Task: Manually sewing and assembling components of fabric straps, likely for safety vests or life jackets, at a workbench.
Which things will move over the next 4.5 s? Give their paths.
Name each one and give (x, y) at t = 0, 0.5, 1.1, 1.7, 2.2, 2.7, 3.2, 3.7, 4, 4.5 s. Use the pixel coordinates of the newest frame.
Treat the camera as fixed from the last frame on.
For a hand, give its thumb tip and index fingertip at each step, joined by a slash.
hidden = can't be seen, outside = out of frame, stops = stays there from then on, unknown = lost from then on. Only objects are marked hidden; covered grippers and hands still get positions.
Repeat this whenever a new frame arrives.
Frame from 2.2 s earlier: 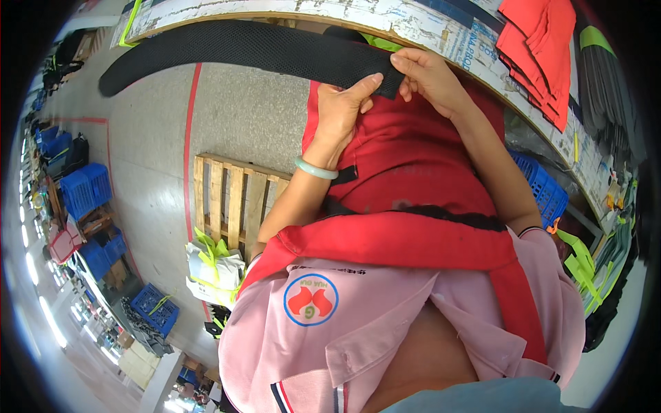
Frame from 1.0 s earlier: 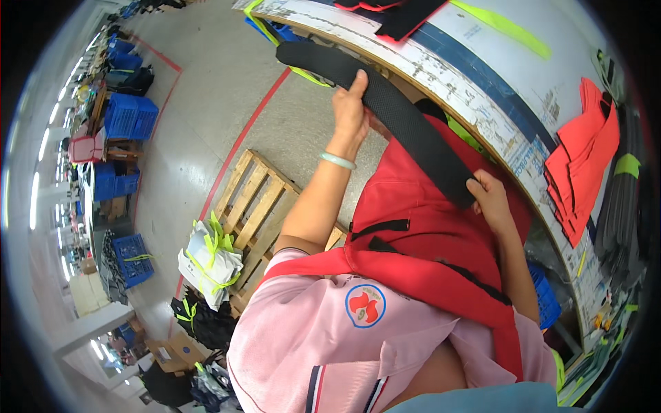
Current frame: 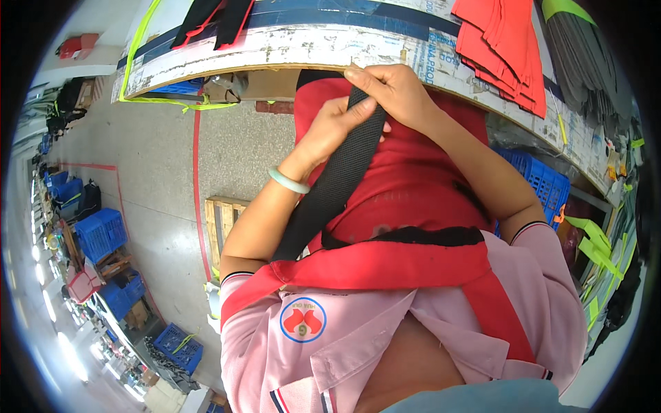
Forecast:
black and red fabric strap sleeve: (334, 184) (364, 158) (376, 154) (359, 165) (359, 165) (352, 171) (346, 162) (343, 153) (340, 154) (339, 158)
yellow-handled needle tool: (563, 129) (563, 129) hidden hidden hidden (422, 111) (421, 97) (393, 84) (387, 94) (387, 99)
left hand: (376, 109)/(382, 118) (415, 104)/(418, 108) (418, 102)/(424, 108) (407, 112)/(412, 110) (395, 91)/(405, 83) (394, 129)/(394, 128) (381, 114)/(383, 110) (365, 91)/(374, 86) (366, 94)/(373, 88) (365, 95)/(367, 89)
right hand: (358, 73)/(366, 88) (469, 81)/(460, 83) (560, 104)/(567, 106) (564, 133)/(561, 128) (410, 109)/(405, 104) (395, 102)/(403, 110) (399, 92)/(391, 98) (391, 96)/(387, 101) (394, 99)/(384, 105) (395, 107)/(387, 113)

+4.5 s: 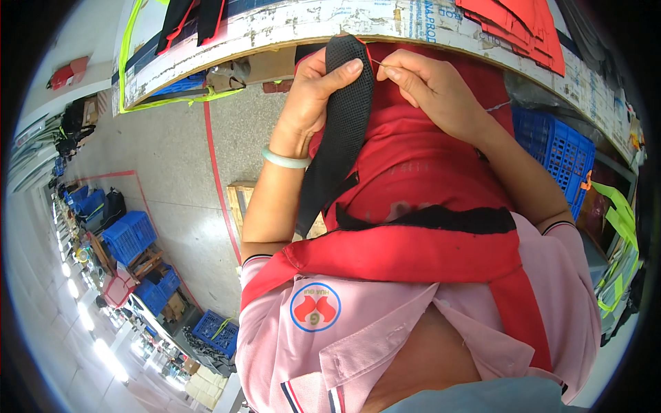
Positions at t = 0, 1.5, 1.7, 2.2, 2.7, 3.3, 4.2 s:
black and red fabric strap sleeve: (340, 134) (351, 140) (347, 139) (352, 131) (356, 133) (346, 141) (350, 139)
yellow-handled needle tool: (380, 64) (390, 86) (384, 78) (389, 91) (389, 91) (394, 91) hidden
left hand: (358, 62)/(360, 55) (378, 90)/(380, 77) (373, 80)/(377, 72) (384, 102)/(383, 89) (386, 94)/(387, 85) (377, 92)/(381, 84) (375, 78)/(381, 69)
right hand: (394, 71)/(386, 79) (406, 91)/(399, 108) (404, 74)/(397, 94) (416, 91)/(420, 97) (408, 94)/(404, 110) (413, 95)/(410, 105) (431, 70)/(422, 72)

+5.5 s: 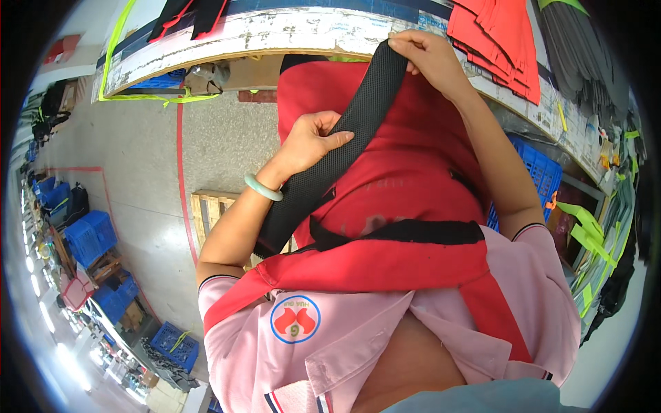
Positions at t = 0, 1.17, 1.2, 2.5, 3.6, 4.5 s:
black and red fabric strap sleeve: (341, 153) (342, 132) (343, 127) (349, 41) outside outside
left hand: (351, 136)/(353, 133) (355, 112)/(356, 109) (355, 108)/(356, 105) (341, 67)/(343, 58) (360, 65)/(353, 59) (337, 47)/(342, 37)
right hand: (394, 42)/(394, 50) (391, 17)/(389, 30) (391, 16)/(388, 27) (363, 63)/(374, 76) (387, 62)/(393, 40) (372, 37)/(357, 34)

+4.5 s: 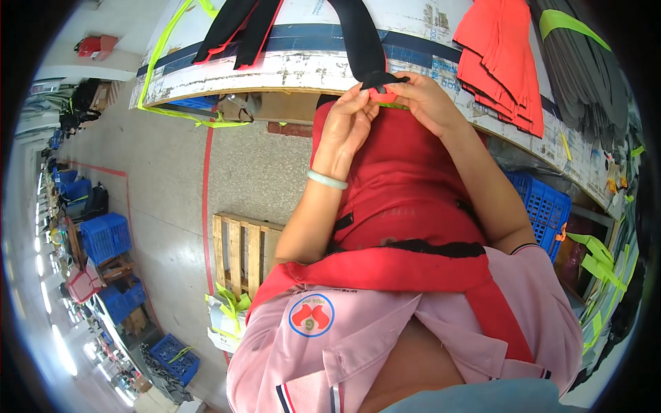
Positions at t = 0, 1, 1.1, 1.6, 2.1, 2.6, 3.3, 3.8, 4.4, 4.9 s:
black and red fabric strap sleeve: (362, 36) (367, 51) (367, 57) (362, 65) (362, 64) (371, 62) (370, 65) (395, 73) (395, 71) (403, 71)
left hand: (363, 90)/(367, 82) (366, 98)/(379, 91) (378, 115)/(380, 110) (376, 122)/(376, 125) (372, 106)/(383, 97) (370, 106)/(382, 98) (387, 108)/(393, 102) (385, 120)/(390, 114) (374, 116)/(386, 112) (371, 114)/(382, 109)
right hand: (392, 83)/(380, 80) (392, 80)/(379, 86) (391, 87)/(380, 92) (376, 104)/(380, 117) (394, 91)/(386, 98) (396, 106)/(392, 103) (406, 104)/(406, 104) (406, 126)/(403, 113) (403, 122)/(400, 126) (408, 117)/(408, 114)

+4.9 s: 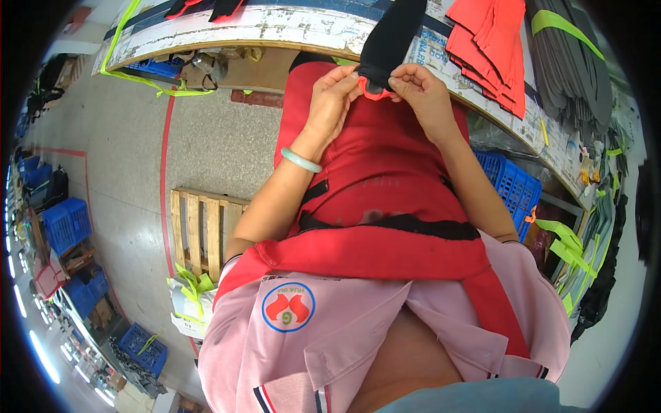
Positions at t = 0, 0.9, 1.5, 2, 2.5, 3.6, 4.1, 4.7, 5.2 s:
black and red fabric strap sleeve: (393, 33) (398, 38) (386, 34) (378, 36) (378, 37) (316, 37) (333, 31) (350, 19) (333, 17)
gray foam strip: hidden (389, 94) (382, 100) (364, 106) (363, 92) (319, 83) (306, 77) (312, 75) (325, 69)
left hand: (354, 73)/(365, 70) (374, 79)/(391, 84) (382, 51)/(387, 64) (362, 41)/(383, 55) (326, 69)/(333, 72) (307, 86)/(316, 85) (306, 78)/(315, 77) (312, 75)/(325, 75) (326, 72)/(332, 76)
right hand: (394, 79)/(394, 76) (413, 85)/(409, 85) (395, 76)/(396, 77) (387, 89)/(384, 80) (375, 75)/(387, 76) (336, 60)/(340, 64) (336, 67)/(343, 72) (341, 64)/(345, 70) (351, 44)/(358, 58)

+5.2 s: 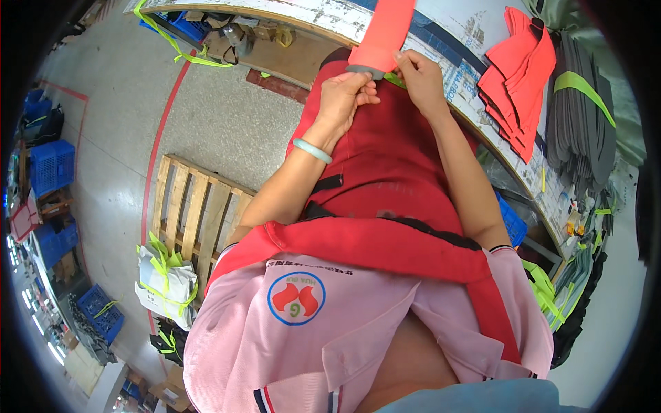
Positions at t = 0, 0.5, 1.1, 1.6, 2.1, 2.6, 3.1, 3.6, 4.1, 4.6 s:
black and red fabric strap sleeve: (388, 26) (401, 29) (399, 12) (401, 18) (408, 17) (413, 39) (425, 33) (461, 22) (569, 40) (400, 117)
gray foam strip: (366, 71) (360, 88) (379, 64) (370, 78) (386, 73) (376, 91) (359, 95) (345, 78) (413, 6) (423, 10)
left hand: (366, 74)/(370, 79) (363, 89)/(370, 92) (388, 65)/(386, 76) (378, 79)/(375, 75) (390, 81)/(388, 90) (364, 115)/(364, 125) (326, 138)/(323, 152) (280, 155)/(283, 163) (389, 50)/(401, 78) (405, 99)/(411, 82)
right hand: (397, 55)/(398, 70) (383, 73)/(389, 64) (391, 41)/(404, 42) (379, 51)/(389, 60) (389, 31)/(402, 37) (428, 9)/(431, 12) (447, 1)/(455, 6) (512, 6)/(517, 13) unknown

